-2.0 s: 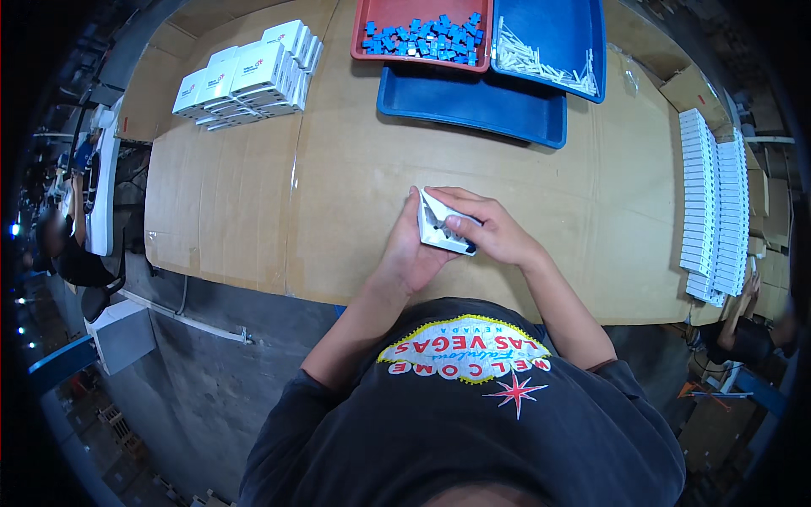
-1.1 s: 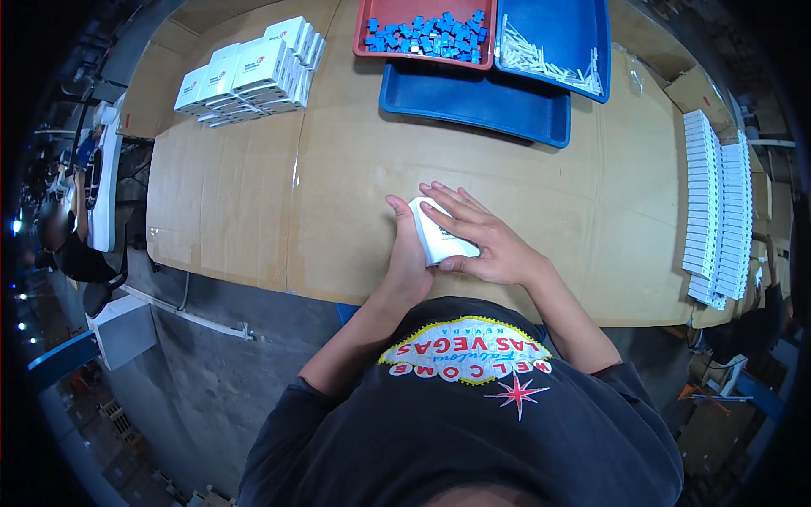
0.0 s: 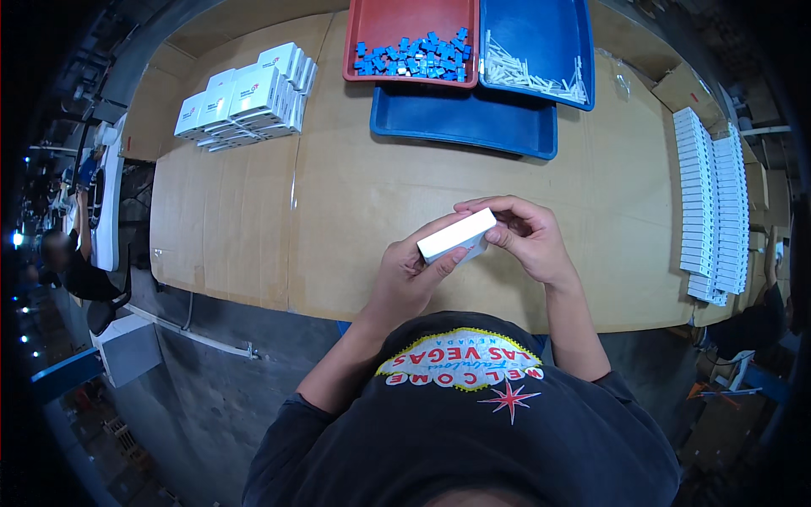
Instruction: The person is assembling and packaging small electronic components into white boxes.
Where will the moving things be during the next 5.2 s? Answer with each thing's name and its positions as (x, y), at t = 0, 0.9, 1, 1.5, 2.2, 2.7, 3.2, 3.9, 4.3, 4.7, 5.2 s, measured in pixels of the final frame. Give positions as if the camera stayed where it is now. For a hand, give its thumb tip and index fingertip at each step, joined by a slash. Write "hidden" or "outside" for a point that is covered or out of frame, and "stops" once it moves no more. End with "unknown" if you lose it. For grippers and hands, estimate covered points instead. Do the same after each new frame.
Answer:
white plastic box with logo: (457, 237) (474, 228) (469, 233) (471, 239) (470, 239) (469, 239) (478, 227) (459, 233) (459, 215) (481, 197) (606, 193)
left hand: (461, 252)/(462, 214) (465, 254)/(458, 206) (467, 257)/(462, 211) (469, 263)/(467, 226) (467, 262)/(468, 224) (466, 260)/(467, 224) (459, 250)/(450, 212) (465, 249)/(458, 215) (425, 216)/(448, 210) (465, 248)/(457, 203) (449, 250)/(447, 218)
right hand: (483, 233)/(471, 207) (483, 253)/(484, 195) (480, 260)/(478, 213) (481, 264)/(481, 223) (481, 262)/(481, 224) (479, 262)/(480, 223) (489, 251)/(487, 208) (478, 246)/(477, 217) (491, 232)/(486, 191) (459, 234)/(493, 170) (555, 200)/(569, 179)

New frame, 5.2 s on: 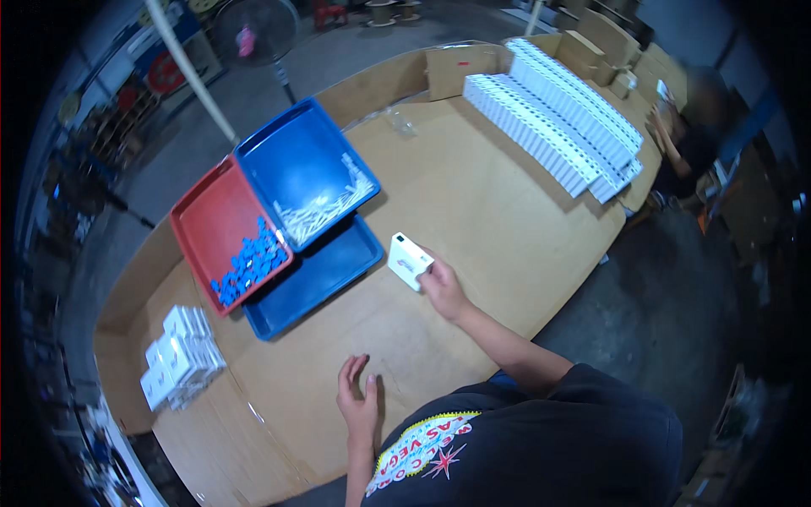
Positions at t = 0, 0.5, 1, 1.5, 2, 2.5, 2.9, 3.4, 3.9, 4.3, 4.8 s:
white plastic box with logo: (409, 261) (595, 206) (591, 187) (589, 202) stops
white plastic box with logo: (179, 321) (179, 321) (179, 321) (179, 321) (179, 321) (179, 321) (178, 310) (180, 309) (161, 315) (256, 383) (380, 414)
left hand: (372, 378)/(353, 358) (370, 379)/(357, 362) (369, 378)/(355, 362) (374, 381)/(359, 368) (333, 380)/(317, 371) (290, 402)/(280, 397) (291, 404)/(281, 398) (290, 404)/(280, 399) (289, 405)/(283, 400) (283, 405)/(280, 398) (360, 420)/(368, 388)
right hand: (412, 278)/(411, 252) (584, 211)/(593, 207) (576, 194)/(592, 187) (565, 199)/(571, 196) (476, 238)/(474, 222) (200, 313)/(207, 307) (183, 309)/(197, 301) (183, 307)/(194, 304) (176, 305)/(169, 288) (270, 368)/(253, 347) (384, 401)/(368, 391)

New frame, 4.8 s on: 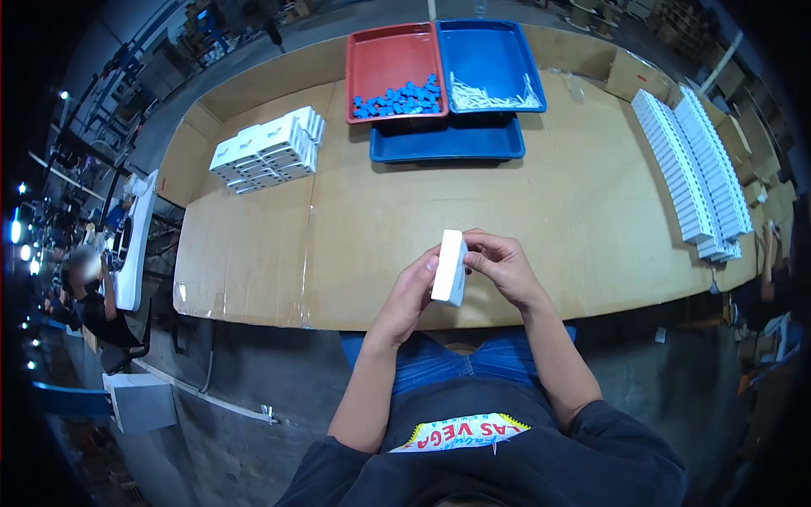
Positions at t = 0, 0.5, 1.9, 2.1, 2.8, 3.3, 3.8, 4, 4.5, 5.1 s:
white plastic box with logo: (450, 267) (454, 293) (456, 278) (455, 278) (437, 267) (433, 265) (433, 272) (429, 269) (435, 276) (426, 284)
left hand: (433, 255)/(451, 244) (436, 267)/(465, 267) (442, 259)/(466, 259) (441, 260)/(467, 263) (431, 252)/(425, 233) (428, 263)/(418, 231) (429, 270)/(415, 237) (434, 269)/(413, 233) (455, 297)/(412, 238) (429, 307)/(416, 252)
right hand: (463, 258)/(453, 242) (455, 322)/(458, 260) (462, 308)/(458, 253) (464, 306)/(457, 252) (450, 283)/(446, 247) (445, 288)/(440, 256) (448, 289)/(440, 259) (452, 283)/(439, 258) (441, 280)/(438, 259) (430, 294)/(429, 266)

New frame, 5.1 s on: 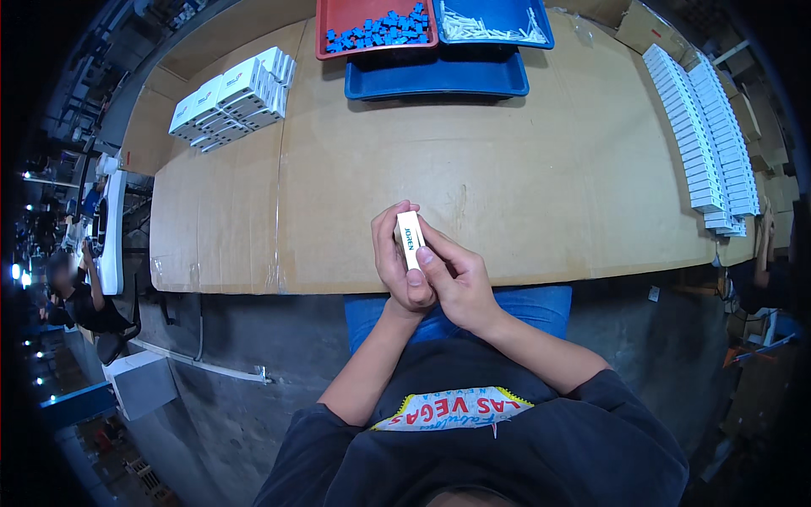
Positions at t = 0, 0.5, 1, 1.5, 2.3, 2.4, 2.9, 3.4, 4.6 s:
white plastic box with logo: (412, 242) (411, 251) (421, 259) (429, 246) (471, 296) (466, 295) (447, 259) (451, 245) (436, 221)
left hand: (416, 274)/(399, 203) (412, 275)/(399, 210) (420, 285)/(408, 216) (430, 288)/(404, 197) (442, 269)/(488, 252) (434, 266)/(479, 249) (425, 246)/(456, 224) (440, 232)/(464, 233) (449, 244)/(408, 180)
right hand: (417, 255)/(415, 219) (421, 257)/(413, 224) (431, 262)/(421, 229) (461, 249)/(438, 229) (458, 344)/(481, 272) (461, 349)/(476, 267) (474, 291)/(463, 246) (469, 276)/(468, 236) (462, 226)/(450, 209)

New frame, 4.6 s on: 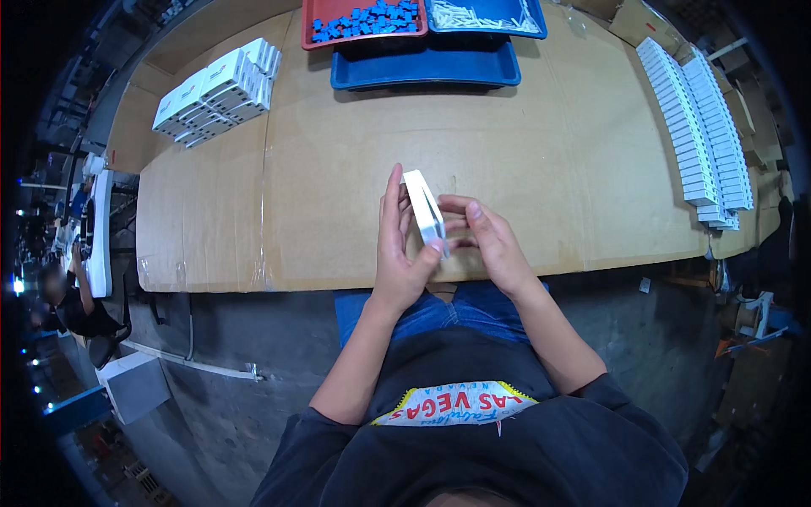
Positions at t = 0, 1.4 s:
left hand: (440, 237)/(397, 171) (399, 222)/(397, 174)
right hand: (453, 218)/(440, 201) (430, 245)/(431, 196)

